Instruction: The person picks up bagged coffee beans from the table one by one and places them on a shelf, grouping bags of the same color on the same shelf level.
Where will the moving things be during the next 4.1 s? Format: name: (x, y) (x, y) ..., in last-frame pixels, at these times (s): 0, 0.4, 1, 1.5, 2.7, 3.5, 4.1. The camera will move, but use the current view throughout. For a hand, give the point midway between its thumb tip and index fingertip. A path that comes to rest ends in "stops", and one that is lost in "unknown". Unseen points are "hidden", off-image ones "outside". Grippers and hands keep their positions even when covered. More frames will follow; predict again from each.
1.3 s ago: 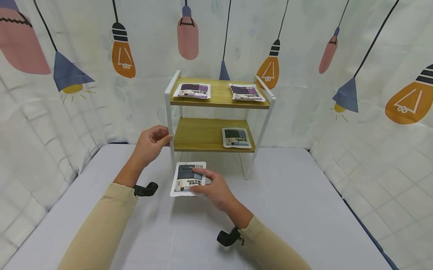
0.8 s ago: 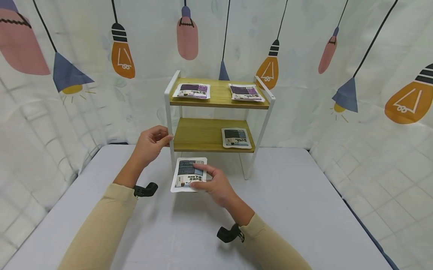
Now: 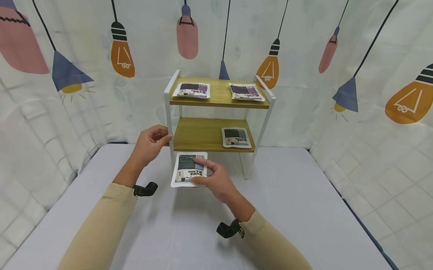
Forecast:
white and dark green coffee bag: (189, 169) (190, 167) (190, 163) (190, 159) (190, 154) (190, 152) (191, 149)
right hand: (185, 171) (185, 168) (185, 164) (184, 162) (184, 157) stops

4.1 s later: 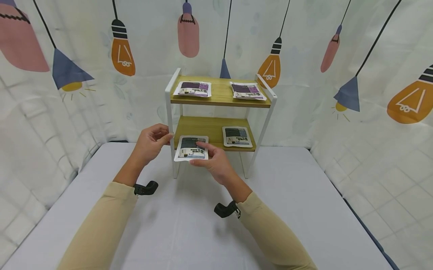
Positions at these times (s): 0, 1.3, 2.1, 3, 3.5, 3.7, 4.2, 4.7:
white and dark green coffee bag: (191, 148) (192, 143) (192, 139) (193, 138) stops
right hand: (185, 153) (186, 150) (186, 146) (187, 144) stops

